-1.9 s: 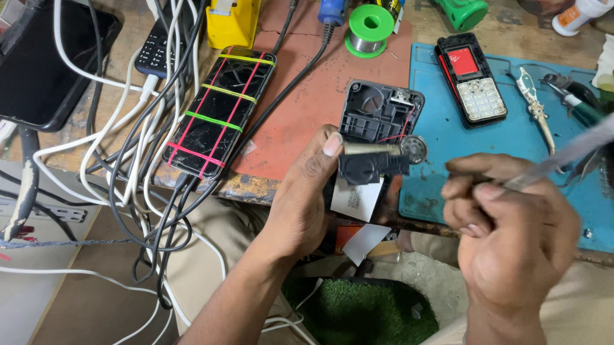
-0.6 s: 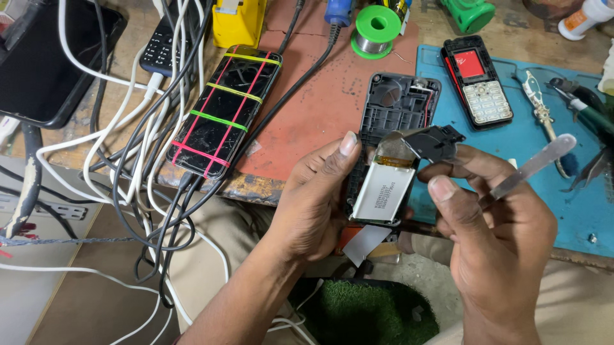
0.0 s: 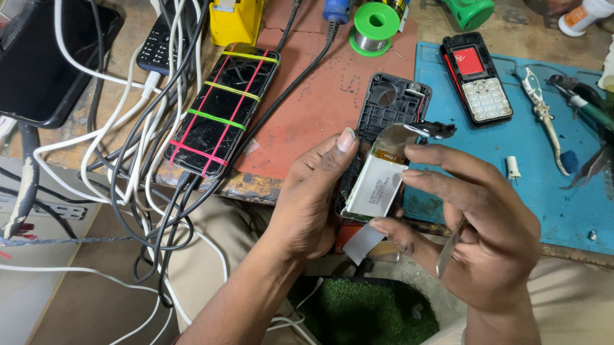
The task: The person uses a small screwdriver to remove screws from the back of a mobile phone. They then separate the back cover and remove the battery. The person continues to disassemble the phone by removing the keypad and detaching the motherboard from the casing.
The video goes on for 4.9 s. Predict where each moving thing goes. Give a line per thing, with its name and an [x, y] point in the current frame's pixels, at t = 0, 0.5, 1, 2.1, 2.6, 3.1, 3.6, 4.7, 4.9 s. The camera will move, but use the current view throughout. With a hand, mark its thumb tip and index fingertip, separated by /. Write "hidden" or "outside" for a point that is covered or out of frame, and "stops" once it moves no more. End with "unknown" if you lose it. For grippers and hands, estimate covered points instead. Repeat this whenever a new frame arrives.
gray phone back casing: [384, 129] [394, 148] [405, 137] [348, 134] [360, 125] [360, 138] [358, 141] [343, 125] [342, 133]
green phone motherboard with display: [374, 187] [397, 189] [423, 170] [405, 184] [411, 196] [408, 213] [410, 220] [386, 190] [378, 196]
metal tweezers: [453, 241] [471, 217] [488, 194] [473, 211] [501, 218] [507, 258] [510, 266] [493, 204] [460, 193]
left hand: [344, 135]/[382, 146] [360, 148]/[383, 174] [385, 184]/[397, 166] [376, 238]/[370, 193] [407, 260]/[367, 210] [398, 262]/[409, 252] [398, 265]/[408, 257] [370, 233]/[369, 187] [370, 232]/[356, 175]
right hand: [384, 220]/[419, 175] [468, 167]/[505, 156] [425, 186]/[437, 150] [425, 197]/[419, 163] [431, 193]/[439, 149] [423, 214]/[424, 167] [425, 220]/[419, 175] [409, 196]/[424, 164] [401, 194]/[414, 163]

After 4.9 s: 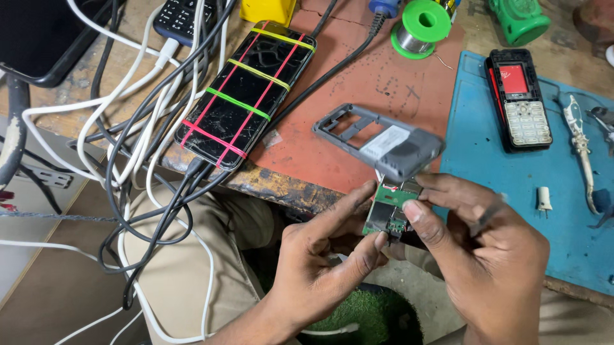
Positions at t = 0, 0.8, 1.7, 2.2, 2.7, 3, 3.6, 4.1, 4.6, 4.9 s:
gray phone back casing: [378, 141] [365, 146] [366, 151] stops
green phone motherboard with display: [392, 208] [383, 210] [368, 209] [378, 208] [375, 204] [373, 203] stops
metal tweezers: [483, 218] [467, 154] stops
clear tub of yellow flux: hidden hidden hidden hidden hidden outside [419, 158] stops
round blue lid with label: hidden hidden outside outside outside outside [506, 128] [465, 168] [462, 166] [566, 133]
left hand: [381, 245]/[372, 182] [380, 255]/[359, 213] [359, 245]/[348, 219] [366, 241]/[351, 223] [362, 238]/[353, 213] [361, 237]/[352, 212] [360, 238]/[349, 209] stops
right hand: [417, 209]/[434, 179] [474, 177]/[505, 136] [607, 128]/outside [419, 220]/[456, 185] [508, 169]/[584, 127] [564, 98]/outside [452, 175]/outside [593, 163]/[608, 145] [446, 196]/[508, 147] [503, 163]/[544, 141]

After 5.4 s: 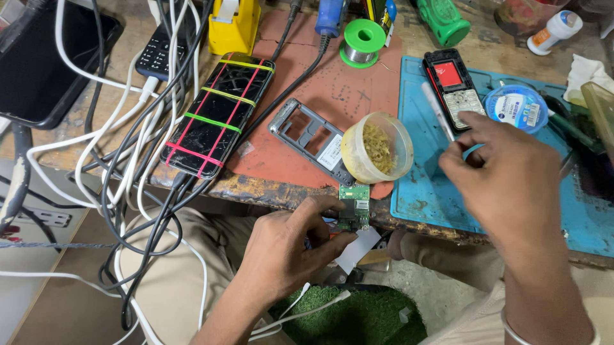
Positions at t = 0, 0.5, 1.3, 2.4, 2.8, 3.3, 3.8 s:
metal tweezers: [442, 120] [465, 133] [501, 137] [444, 241] [452, 260] [512, 272] [433, 188]
left hand: [349, 243]/[335, 204] [381, 254]/[377, 195] [369, 246]/[338, 213] [345, 248]/[323, 225] [346, 248]/[321, 226] [352, 255]/[321, 226] [255, 198]/[225, 171]
right hand: [451, 149]/[462, 114] [428, 141]/[440, 125] [464, 145]/[476, 136] [433, 247]/[440, 232] [434, 267]/[444, 256] [471, 261]/[483, 254] [429, 223]/[441, 188]

